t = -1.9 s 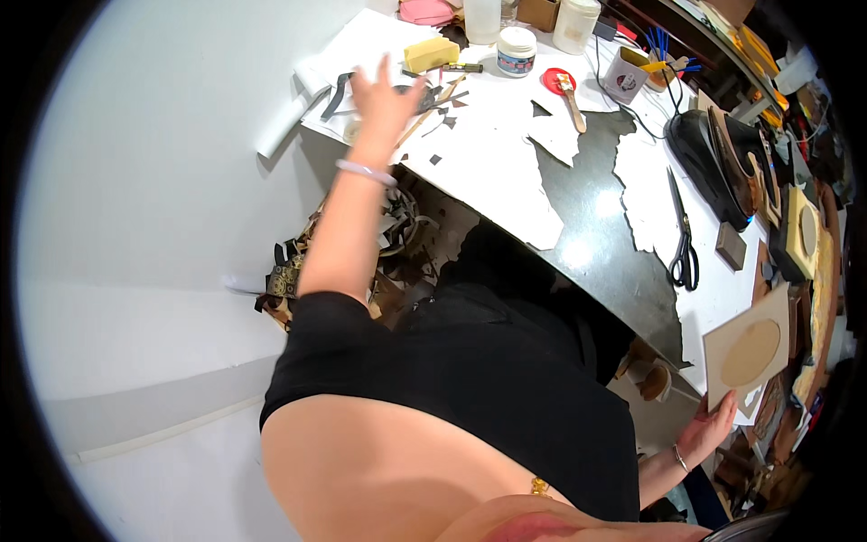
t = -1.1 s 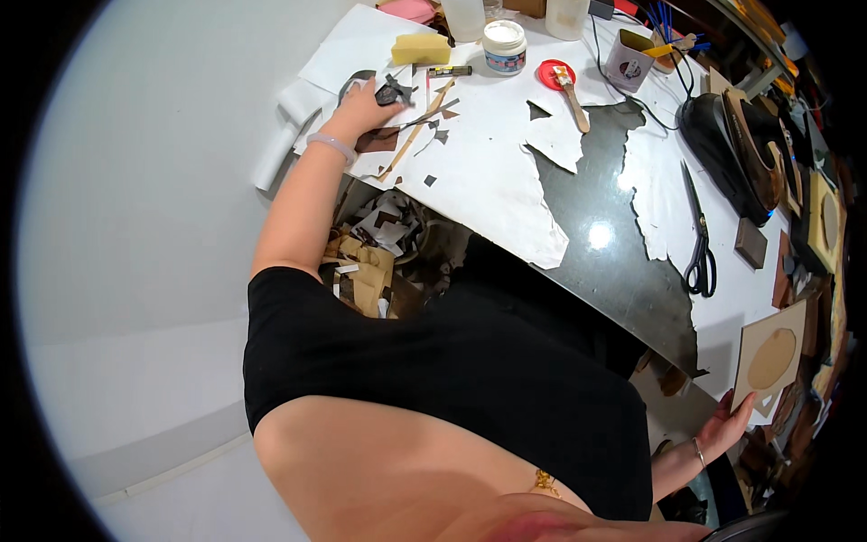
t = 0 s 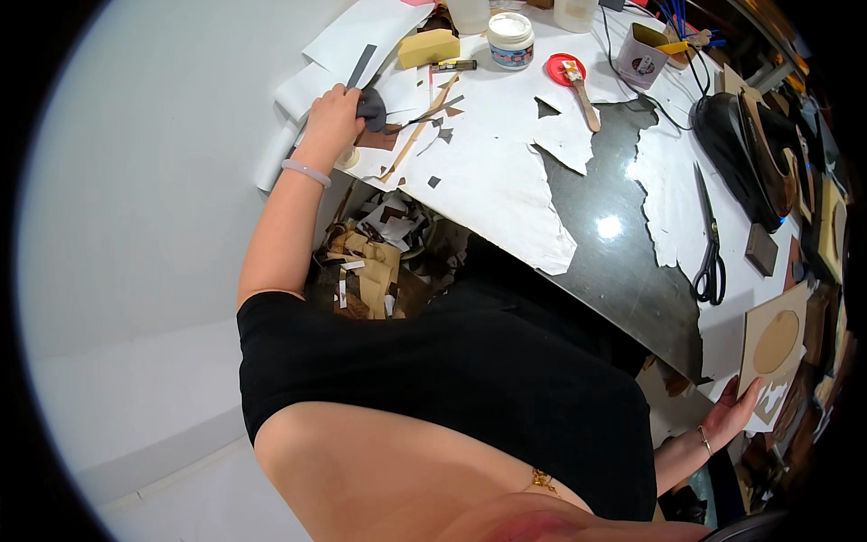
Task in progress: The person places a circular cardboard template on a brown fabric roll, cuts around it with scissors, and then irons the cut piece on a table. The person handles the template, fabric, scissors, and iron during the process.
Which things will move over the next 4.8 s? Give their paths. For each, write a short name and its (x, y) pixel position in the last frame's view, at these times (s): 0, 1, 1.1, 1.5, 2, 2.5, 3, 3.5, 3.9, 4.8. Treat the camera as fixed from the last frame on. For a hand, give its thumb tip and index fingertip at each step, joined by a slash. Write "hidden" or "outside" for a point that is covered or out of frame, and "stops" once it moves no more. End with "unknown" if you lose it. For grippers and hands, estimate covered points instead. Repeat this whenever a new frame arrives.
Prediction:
square cardboard template with circle: (775, 341) (768, 346) (765, 345) (767, 347) (767, 344) (766, 345) (760, 344) (749, 351) (673, 317) (732, 271)
smartphone: hidden (395, 61) (392, 61) (365, 58) (370, 54) (372, 56) (366, 60) (379, 60) (394, 76) (394, 76)
dark gray fabric scraps: (366, 95) (333, 63) (354, 48) stops
white paper sheet: (366, 38) (357, 22) (371, 16) stops
yellow sponge: (428, 49) (431, 25) (436, 33) stops
left hand: (358, 120)/(354, 98) (401, 79)/(367, 58) (402, 80)/(371, 65) (374, 46)/(375, 64) (359, 35)/(389, 42) (360, 37)/(390, 43) (358, 43)/(380, 52) (381, 78)/(365, 63) (653, 305)/(653, 285) (728, 242)/(728, 239)
right hand: (761, 384)/(758, 372) (753, 388)/(751, 377) (752, 385)/(750, 375) (752, 387)/(750, 378) (753, 384)/(752, 375) (752, 385)/(751, 376) (746, 385)/(745, 375) (732, 390)/(730, 379) (679, 402)/(698, 382) (601, 417)/(613, 411)

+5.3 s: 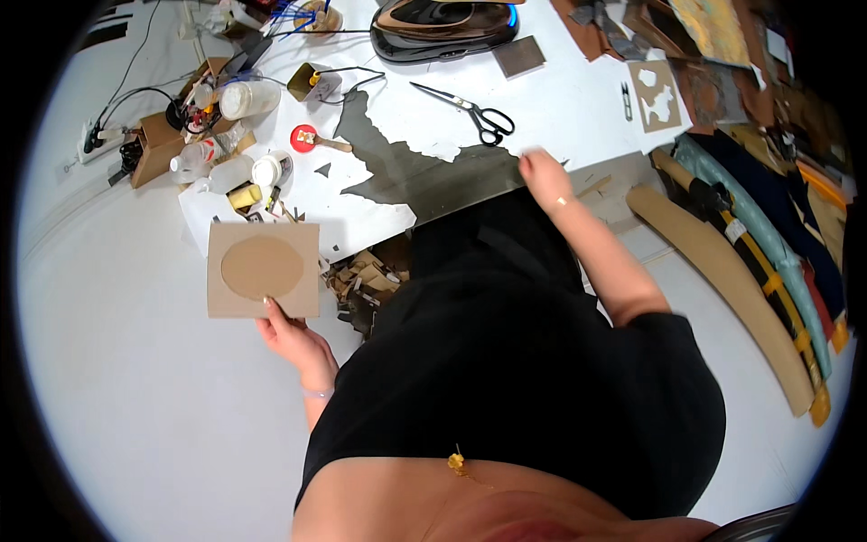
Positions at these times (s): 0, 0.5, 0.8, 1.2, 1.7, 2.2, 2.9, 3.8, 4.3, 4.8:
square cardboard template with circle: (263, 268) (291, 286) (356, 210) (671, 146) (768, 177) (810, 147) (794, 87) (800, 117) stops
large black scissors: (470, 110) (473, 131) (593, 169) (776, 261) (808, 231) (838, 171) hidden (825, 132) (826, 130) hidden
yellow brocade fabric roll: (711, 27) (711, 27) (711, 27) (711, 27) (711, 27) (711, 27) (691, 13) outside outside outside
left hand: (266, 303)/(266, 292) (288, 311)/(291, 309) (342, 241)/(348, 236) (669, 168)/(660, 162) (766, 180)/(761, 175) (812, 143)/(806, 136) (697, 51)/(691, 51) (690, 26)/(671, 21) (704, 36)/(691, 28) (687, 29)/(676, 30)
right hand: (525, 161)/(526, 161) (473, 161)/(480, 158) (580, 198)/(568, 194) (748, 258)/(747, 260) (783, 231)/(779, 229) (814, 168)/(814, 170) (805, 100)/(807, 105) (809, 130)/(809, 131) stops

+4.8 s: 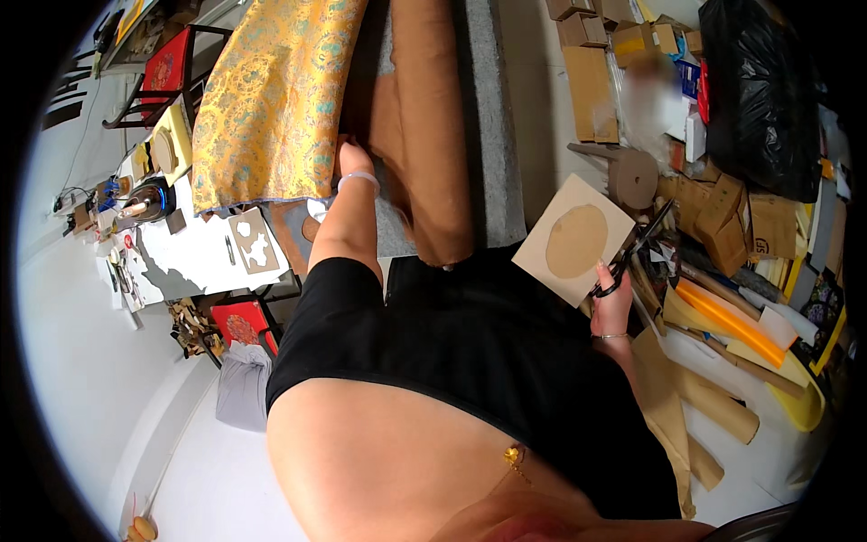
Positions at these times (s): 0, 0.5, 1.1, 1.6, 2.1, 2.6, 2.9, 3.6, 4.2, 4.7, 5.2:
square cardboard template with circle: (576, 241) (559, 223) (553, 233) (553, 231) (543, 224) (627, 247) (634, 225) (603, 204) (613, 215) (635, 134) (584, 77)
large black scissors: (631, 251) (617, 232) (607, 247) (612, 244) (604, 235) (667, 275) (669, 247) (651, 215) (662, 221) (677, 125) (629, 58)
brown fabric roll: (432, 122) (434, 124) (424, 113) (419, 149) (409, 159) (436, 111) (470, 108) (430, 107) (419, 100) (401, 137) (417, 137)
left hand: (358, 133)/(348, 138) (381, 142)/(372, 164) (441, 119)/(446, 125) (389, 146)/(380, 116) (261, 167)/(277, 151) (573, 171)/(572, 142) (432, 131)/(384, 126) (416, 163)/(372, 149) (493, 154)/(481, 129) (466, 283)/(464, 273) (456, 236)/(449, 234)
right hand: (602, 261)/(608, 271) (589, 245)/(596, 253) (584, 254)/(590, 265) (582, 251)/(591, 263) (573, 246)/(583, 255) (641, 273)/(644, 278) (652, 244)/(653, 245) (626, 222)/(633, 230) (638, 235)/(642, 242) (659, 143)/(668, 146) (616, 79)/(627, 82)

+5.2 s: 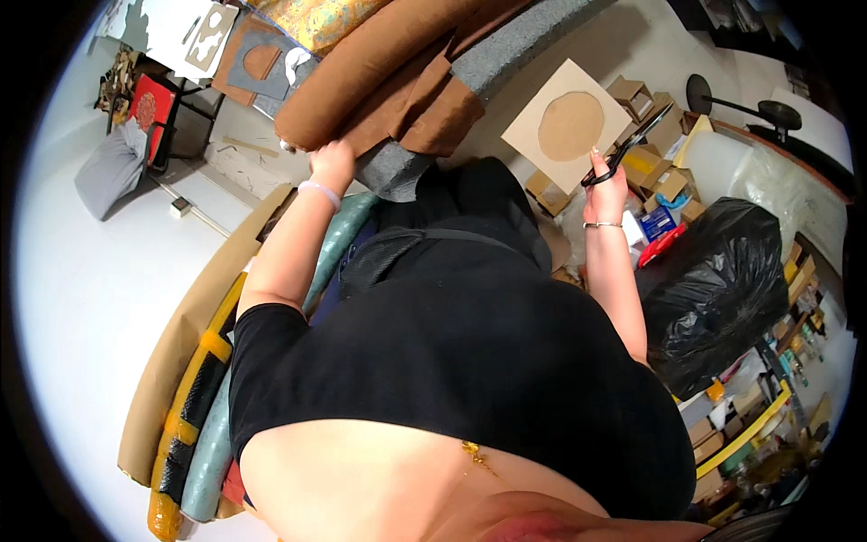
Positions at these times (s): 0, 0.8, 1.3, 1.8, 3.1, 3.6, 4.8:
square cardboard template with circle: (569, 126) (596, 87) (619, 85) (653, 114) outside outside outside
large black scissors: (623, 148) (644, 86) (665, 89) (685, 142) outside outside (715, 2)
brown fabric roll: (386, 47) outside outside outside outside outside outside
left hand: (347, 158)/(344, 152) (337, 43)/(312, 19) (469, 20)/(436, 25) (578, 49)/(564, 37) outside outside outside
right hand: (593, 151)/(602, 162) (623, 98)/(632, 105) (643, 101)/(649, 107) (670, 134)/(674, 144) outside outside outside

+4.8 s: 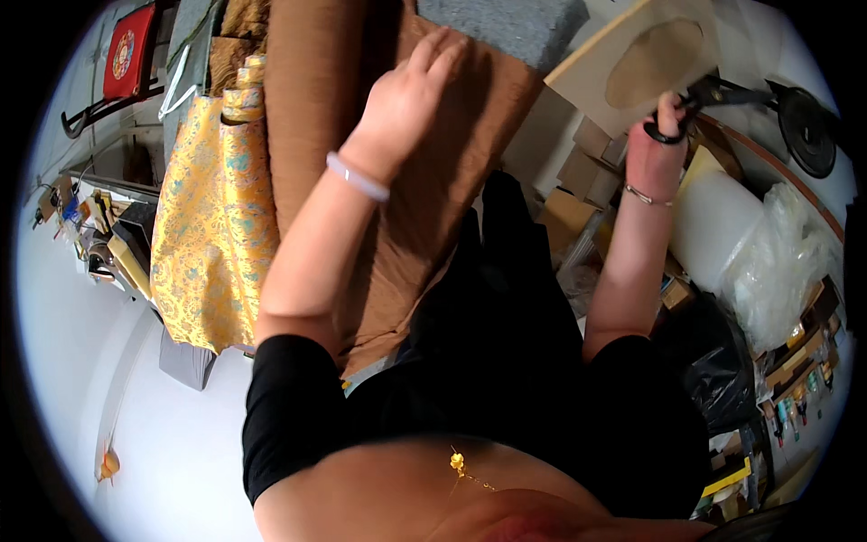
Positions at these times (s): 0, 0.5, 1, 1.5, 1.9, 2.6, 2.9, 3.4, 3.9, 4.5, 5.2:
square cardboard template with circle: (648, 61) (659, 119) (632, 109) (575, 70) (472, 98) (438, 160) (473, 250) (455, 274) (459, 305) (448, 300) (365, 324)
large black scissors: (707, 98) (711, 159) (694, 139) (649, 82) (554, 86) (562, 18) (557, 21) outside (587, 29) (588, 1) outside
brown fabric roll: (314, 95) (322, 159) (309, 132) (313, 160) (312, 161) (319, 163) (316, 183) (318, 190) (314, 180) (310, 189) (338, 186)
left hand: (442, 80)/(452, 48) outside (496, 134)/(485, 92) (426, 82)/(403, 53) (365, 127)/(364, 104) (389, 200)/(387, 184) (412, 250)/(427, 243) (408, 249)/(423, 245) (396, 268)/(411, 278) (374, 250)/(394, 257) (331, 349)/(346, 316)
right hand: (658, 93)/(659, 94) (683, 151)/(689, 161) (664, 140)/(671, 147) (618, 90)/(628, 100) (514, 107)/(530, 113) (524, 44)/(558, 41) (528, 48)/(555, 45) (559, 25)/(585, 22) (560, 58)/(584, 55) (557, 28)/(575, 27) (461, 22)/outside

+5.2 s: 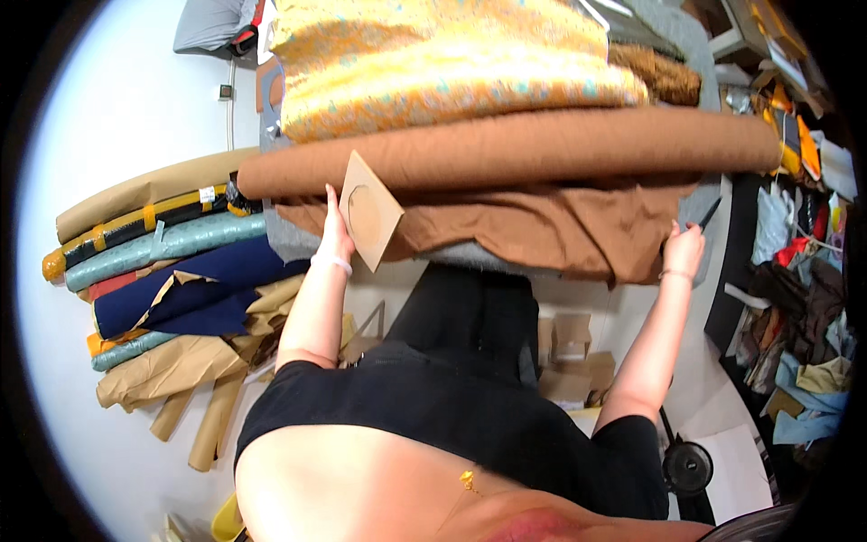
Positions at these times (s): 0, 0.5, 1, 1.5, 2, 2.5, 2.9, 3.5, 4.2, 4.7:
square cardboard template with circle: (367, 213) (340, 207) (314, 174) (318, 205) (362, 233) (331, 224) (330, 218) (350, 249) (477, 253) (504, 254)
large black scissors: (704, 220) (693, 248) stops
brown fabric roll: (508, 149) (500, 156) (498, 127) (489, 112) (428, 101) (431, 104) (436, 102) (458, 90) (460, 90) (451, 89)
left hand: (327, 186)/(362, 189) (312, 175)/(338, 185) (309, 149)/(331, 159) (323, 163)/(350, 175) (347, 206)/(359, 215) (312, 204)/(324, 203) (313, 198)/(326, 199) (332, 205)/(348, 213) (483, 184)/(484, 190) (485, 186)/(487, 199)
right hand: (668, 219)/(684, 224) (573, 147)/(564, 148) (561, 118)/(559, 142) (576, 163)/(574, 167) (694, 235)/(704, 236) (654, 200)/(664, 199) (687, 171)/(692, 168) (674, 246)/(688, 241) (655, 264)/(662, 269) (656, 270)/(662, 272)

